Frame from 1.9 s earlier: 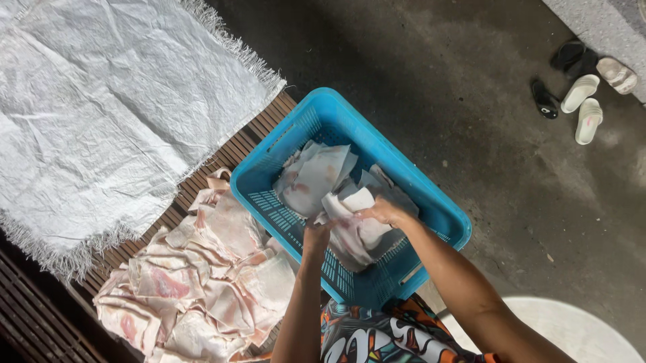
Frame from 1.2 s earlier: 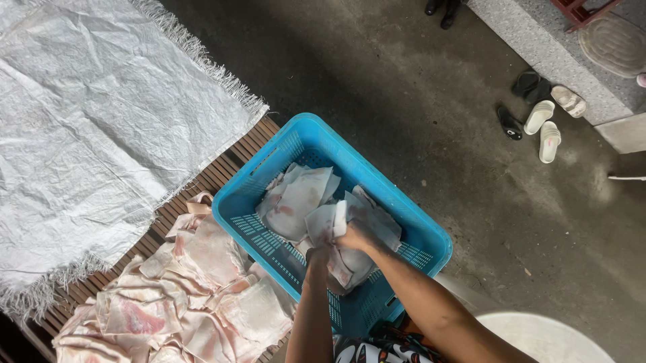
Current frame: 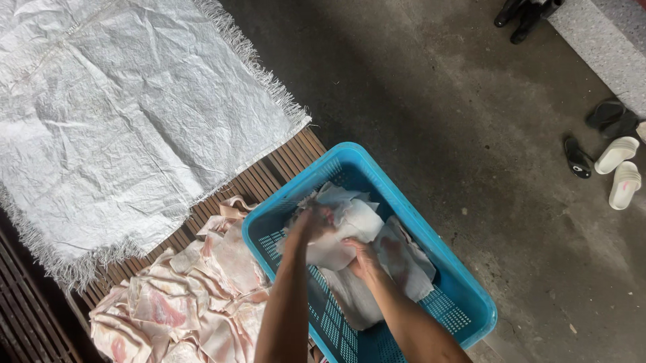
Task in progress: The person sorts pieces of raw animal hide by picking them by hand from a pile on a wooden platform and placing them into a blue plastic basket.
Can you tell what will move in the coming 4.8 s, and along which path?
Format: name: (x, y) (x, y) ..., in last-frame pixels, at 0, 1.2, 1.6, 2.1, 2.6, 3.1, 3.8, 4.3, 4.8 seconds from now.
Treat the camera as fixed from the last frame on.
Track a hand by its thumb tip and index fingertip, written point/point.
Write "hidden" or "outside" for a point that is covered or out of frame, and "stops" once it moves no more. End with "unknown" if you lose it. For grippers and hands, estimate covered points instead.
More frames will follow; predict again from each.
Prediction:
folded bunch of pale hide pieces: (341, 232) (334, 240) (248, 288) outside (123, 326) (123, 340) stops
stack of square cream hide pieces: (355, 294) (355, 294) (355, 294) (355, 294) (355, 294) (355, 294) (354, 280) (357, 283) (360, 277)
left hand: (333, 235)/(331, 223) (324, 227)/(322, 220) (224, 302)/(221, 285) outside (147, 336)/(127, 323) (130, 319)/(131, 305) (316, 273)/(316, 261) (329, 276)/(328, 264) (333, 273)/(335, 261)
right hand: (345, 240)/(342, 236) (346, 226)/(334, 220) (273, 268)/(267, 261) (117, 362)/(119, 355) (171, 327)/(163, 315) (171, 315)/(173, 299) (358, 271)/(374, 263) (368, 272)/(376, 262) (353, 281)/(362, 270)

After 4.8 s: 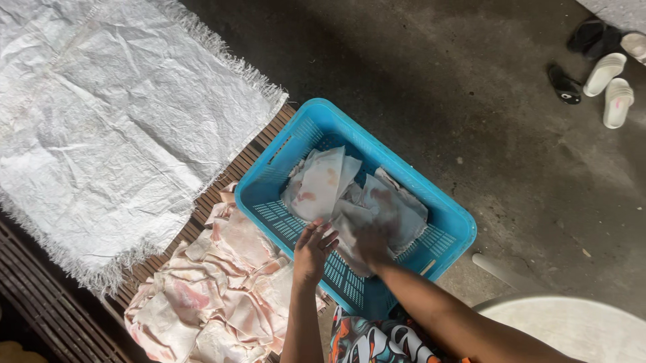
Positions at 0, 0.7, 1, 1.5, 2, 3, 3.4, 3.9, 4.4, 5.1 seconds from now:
stack of square cream hide pieces: (355, 237) (354, 249) (336, 240) (239, 315) (227, 341) (144, 333) stops
bunch of smooth pale pink hide pieces: hidden hidden hidden hidden hidden hidden (320, 249) (354, 248) (371, 228) (368, 231)
left hand: (320, 229)/(323, 220) (322, 221)/(327, 219) (281, 235)/(305, 217) (219, 327)/(218, 305) (210, 354)/(202, 339) outside (212, 290)/(214, 275) (302, 229)/(302, 218) (326, 230)/(325, 222) (337, 227)/(334, 220)
right hand: (351, 243)/(358, 232) (358, 241)/(361, 237) (360, 225)/(351, 211) (260, 303)/(256, 297) (234, 337)/(232, 330) (174, 351)/(169, 332) (249, 274)/(245, 269) (344, 241)/(347, 226) (383, 217)/(382, 192) (374, 223)/(379, 193)

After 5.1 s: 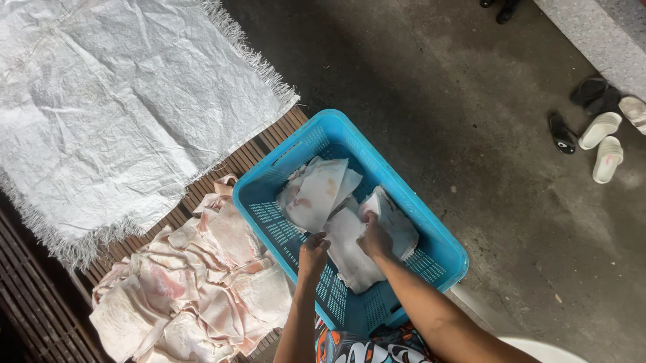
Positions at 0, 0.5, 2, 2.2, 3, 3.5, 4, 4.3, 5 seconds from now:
bunch of smooth pale pink hide pieces: (353, 247) (349, 245) (225, 240) stops
bunch of red-spotted hide pieces: hidden hidden (322, 265) (322, 265) (374, 239) (374, 238) (373, 241) (361, 229) (233, 300)
left hand: (327, 241)/(324, 234) (326, 242)/(323, 234) (219, 251)/(223, 241) (268, 231)/(274, 222) (332, 241)/(334, 234) (337, 241)/(339, 234) (335, 241)/(336, 234) (335, 229)/(330, 217) (215, 328)/(211, 309)
right hand: (361, 241)/(369, 214) (354, 234)/(351, 220) (235, 259)/(225, 244) (325, 217)/(325, 210) (374, 238)/(403, 203) (377, 239)/(390, 213) (381, 240)/(383, 228) (365, 230)/(360, 223) (229, 305)/(226, 286)

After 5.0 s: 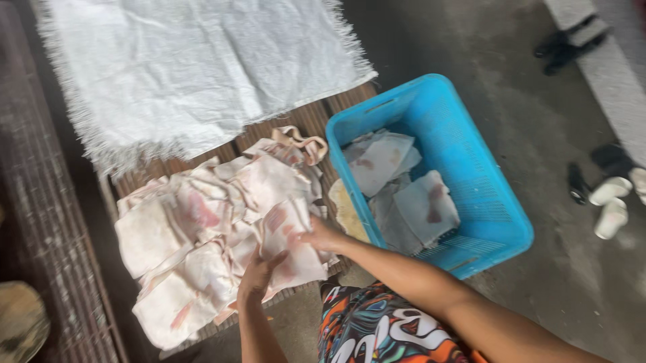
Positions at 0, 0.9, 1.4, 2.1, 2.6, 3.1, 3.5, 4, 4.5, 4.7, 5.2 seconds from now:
bunch of pink-blotched hide pieces: (426, 207) (432, 226) (426, 220) (405, 205) (409, 216) (413, 207) (409, 203) (407, 201) (404, 188) (346, 200) (226, 203)
left hand: (284, 256)/(273, 241) (410, 221)/(406, 216) (390, 180)/(371, 157) (399, 191)/(390, 188) (411, 209)/(387, 213) (422, 201)/(417, 189) (410, 177)/(410, 167) (413, 191)/(407, 183) (377, 188)/(367, 169) (308, 205)/(296, 185) (171, 214)/(147, 215)
right hand: (300, 240)/(295, 224) (416, 243)/(425, 219) (424, 230)/(432, 205) (431, 194)/(422, 202) (421, 213)/(426, 212) (428, 204)/(420, 216) (423, 205)/(418, 212) (430, 184)/(420, 196) (432, 184)/(420, 176) (367, 208)/(355, 189) (250, 201)/(261, 189)

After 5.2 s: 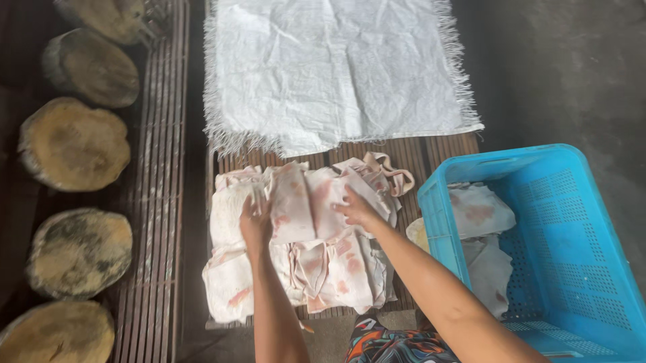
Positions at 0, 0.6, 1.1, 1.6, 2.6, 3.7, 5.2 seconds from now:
bunch of plain whitish hide pieces: (487, 272) (487, 272) (474, 286) (476, 285) (498, 291) (414, 259) (359, 274)
bunch of red-stained hide pieces: (478, 210) (478, 210) (478, 210) (478, 210) (478, 210) (478, 210) (486, 222)
left hand: (269, 200)/(248, 194) (427, 210)/(428, 206) (484, 250)/(481, 245) (474, 264)/(462, 258) (504, 270)/(503, 266) (404, 252)/(383, 218) (526, 241)/(524, 236)
right hand: (332, 209)/(342, 201) (439, 223)/(428, 214) (483, 291)/(505, 297) (478, 286)/(492, 283) (483, 286)/(485, 289) (424, 266)/(417, 256) (499, 229)/(498, 233)

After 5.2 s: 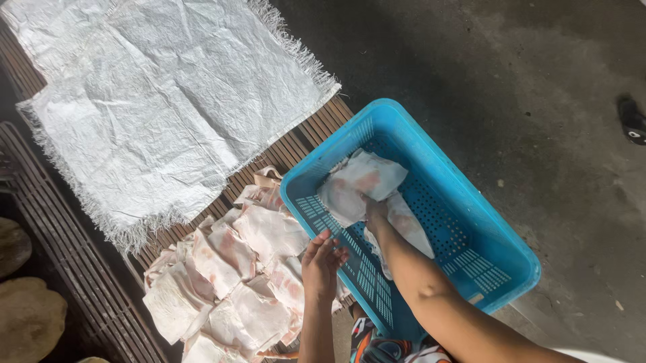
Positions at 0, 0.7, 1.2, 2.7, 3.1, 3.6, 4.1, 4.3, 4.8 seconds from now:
bunch of red-stained hide pieces: (360, 185) (360, 179) (360, 176) (222, 328) stops
pale hide pieces with reddish patch: (407, 227) (407, 227) (407, 227) (407, 227) (407, 227) (397, 235) (394, 232) (386, 220) (378, 194)
left hand: (327, 242)/(328, 234) (336, 230)/(337, 223) (332, 230)/(335, 223) (225, 310)/(226, 301) (311, 246)/(314, 237) (369, 220)/(369, 213) (375, 208)/(375, 203) (360, 200)/(358, 195) (361, 206)/(360, 201)
right hand: (361, 194)/(370, 191) (372, 180)/(371, 180) (357, 179)/(377, 165) (243, 330)/(233, 324) (360, 225)/(355, 219) (402, 230)/(411, 219) (400, 241)/(400, 234) (391, 223)/(386, 218) (378, 187)/(390, 178)

